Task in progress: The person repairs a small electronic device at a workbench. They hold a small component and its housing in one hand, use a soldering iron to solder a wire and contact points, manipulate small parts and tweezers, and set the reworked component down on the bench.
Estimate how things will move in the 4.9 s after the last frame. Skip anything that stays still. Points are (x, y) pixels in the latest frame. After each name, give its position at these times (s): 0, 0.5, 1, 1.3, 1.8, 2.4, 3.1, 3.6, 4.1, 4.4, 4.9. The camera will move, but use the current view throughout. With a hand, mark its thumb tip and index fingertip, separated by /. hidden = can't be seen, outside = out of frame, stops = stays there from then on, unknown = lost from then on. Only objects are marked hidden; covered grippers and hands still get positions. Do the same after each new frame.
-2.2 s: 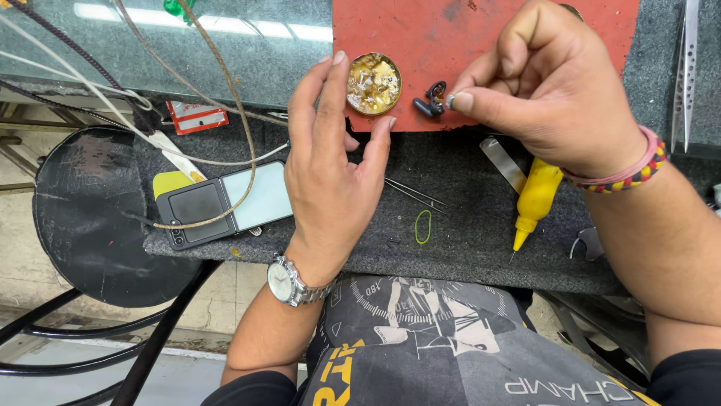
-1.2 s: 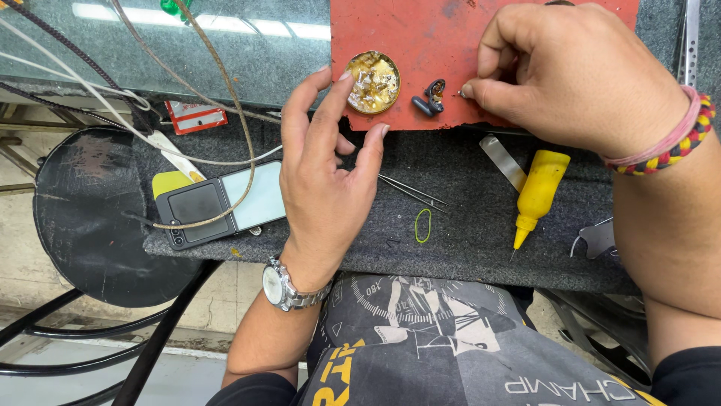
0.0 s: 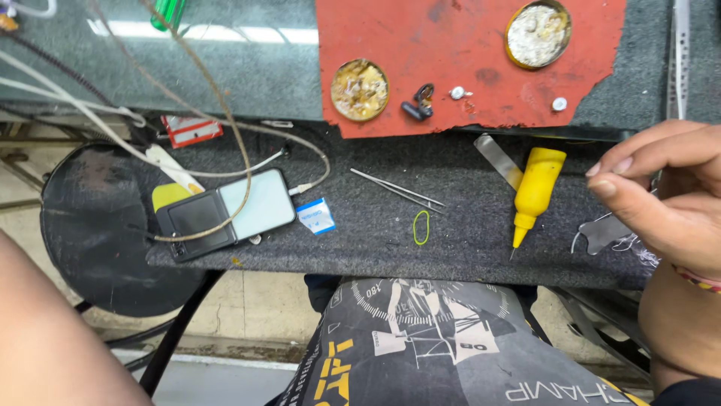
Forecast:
black soldering iron: hidden hidden hidden (489, 193) (590, 143) (510, 96) (514, 76) (508, 89) (501, 98) (545, 85) (474, 92)
silver button battery with wires: (457, 92) (457, 92) (457, 92) (457, 92) (457, 92) (457, 92) (458, 77) (445, 117) hidden hidden hidden
right hand: (597, 182)/(630, 171) (597, 191)/(632, 180) (537, 212)/(567, 193) (486, 239)/(532, 205) (541, 161)/(583, 145) (466, 102)/(502, 93) (468, 83)/(506, 68) (466, 121)/(502, 112) (455, 132)/(492, 134) (453, 121)/(514, 78) (420, 122)/(459, 91)

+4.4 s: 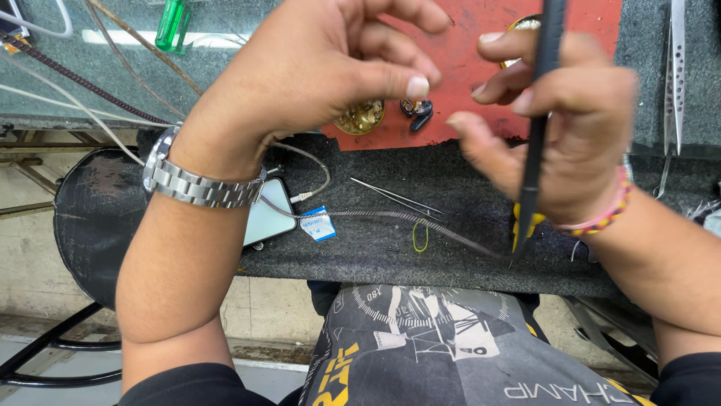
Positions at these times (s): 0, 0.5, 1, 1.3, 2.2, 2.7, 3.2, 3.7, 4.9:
black soldering iron: (542, 96) (472, 101) (485, 88) (488, 93) (510, 87) (502, 83) (582, 90) (600, 95) (497, 119)
left hand: (418, 87)/(435, 30) (400, 69)/(411, 46) (408, 102)/(411, 80) (397, 126)/(402, 118) (411, 140)/(411, 131) (419, 141)/(421, 130) (423, 149)/(424, 134) (420, 143)/(422, 134) (426, 145)/(427, 134)
right hand: (452, 130)/(511, 89) (420, 130)/(457, 101) (441, 108)/(470, 86) (440, 115)/(480, 91) (456, 102)/(506, 79) (462, 97)/(500, 76) (586, 127)/(563, 71) (642, 100)/(567, 77) (460, 104)/(462, 100)

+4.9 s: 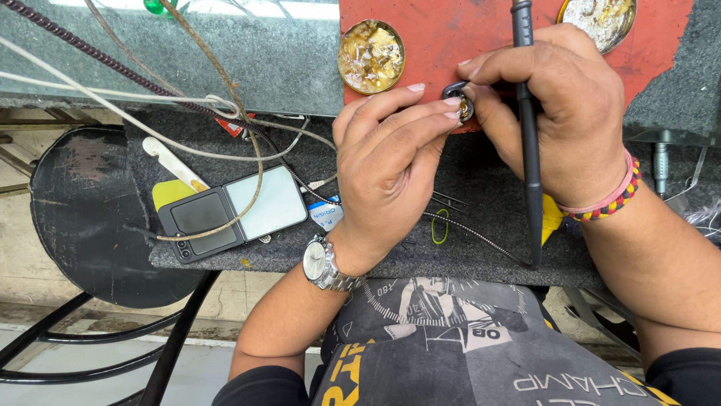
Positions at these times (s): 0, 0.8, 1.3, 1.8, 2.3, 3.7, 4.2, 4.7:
black soldering iron: (526, 101) (530, 102) (532, 105) (530, 103) (534, 100) (541, 102) (550, 106) (659, 111)
right hand: (484, 84)/(490, 81) (479, 92)/(492, 85) (479, 95)/(492, 84) (478, 92)/(487, 83) (475, 94)/(491, 83) (491, 87)/(499, 80) (500, 82)/(508, 76) (573, 101)/(596, 82)

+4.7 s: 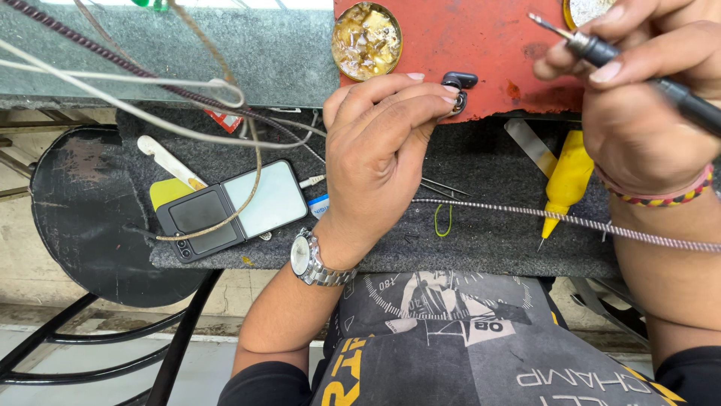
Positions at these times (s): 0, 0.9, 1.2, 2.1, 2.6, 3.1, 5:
black soldering iron: (670, 92) (600, 151) (601, 149) (603, 146) (608, 141) (600, 141) (615, 136)
right hand: (580, 85)/(603, 65) (508, 137)/(523, 128) (511, 137)/(521, 132) (516, 135)/(528, 131) (517, 127)/(535, 129) (513, 133)/(525, 128) (527, 116)/(549, 116)

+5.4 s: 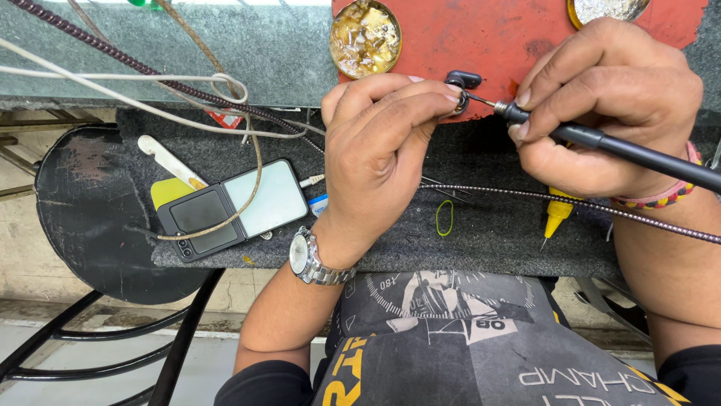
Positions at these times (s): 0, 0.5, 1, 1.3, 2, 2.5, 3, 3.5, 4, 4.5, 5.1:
black soldering iron: (603, 141) (603, 142) (625, 131) (630, 128) (633, 115) (562, 114) (550, 111) (539, 115) (537, 113) (595, 142) (597, 170)
opened black earbud: (462, 88) (462, 89) (461, 89) (461, 88) (460, 88) (460, 87) (459, 85) (448, 84) (451, 91) (483, 150) (487, 173)
silver button battery with wires: hidden hidden hidden hidden hidden hidden (454, 98) (439, 92) (447, 105) (486, 162) (494, 169)
right hand: (515, 129)/(531, 125) (516, 130)/(533, 124) (544, 123)/(563, 119) (549, 118)/(574, 112) (560, 96)/(590, 76) (495, 79)/(526, 65) (500, 80)/(520, 80) (490, 85)/(505, 77) (482, 80)/(510, 74) (506, 138)/(546, 105) (510, 155)/(539, 136)

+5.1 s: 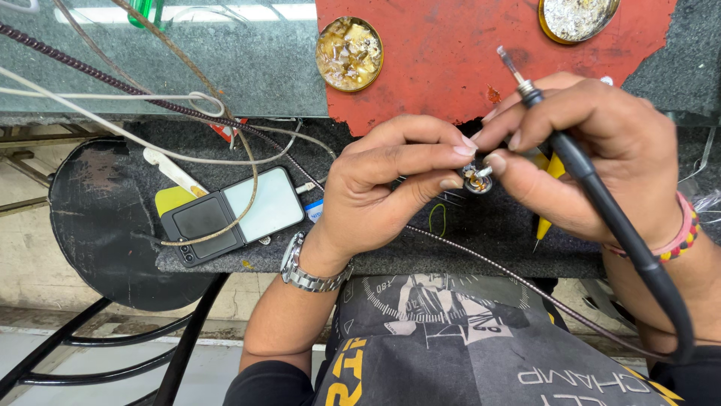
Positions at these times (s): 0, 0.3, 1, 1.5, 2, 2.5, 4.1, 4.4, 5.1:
black soldering iron: (584, 171) (591, 186) (597, 186) (599, 180) (591, 202) (597, 198) (596, 199) (594, 196) (589, 192)
right hand: (500, 158)/(526, 139) (503, 170)/(542, 153) (502, 179)/(549, 153) (504, 176)/(556, 142) (493, 171)/(546, 156) (502, 174)/(569, 157) (509, 171)/(561, 161) (503, 169)/(566, 156) (499, 171)/(562, 155)

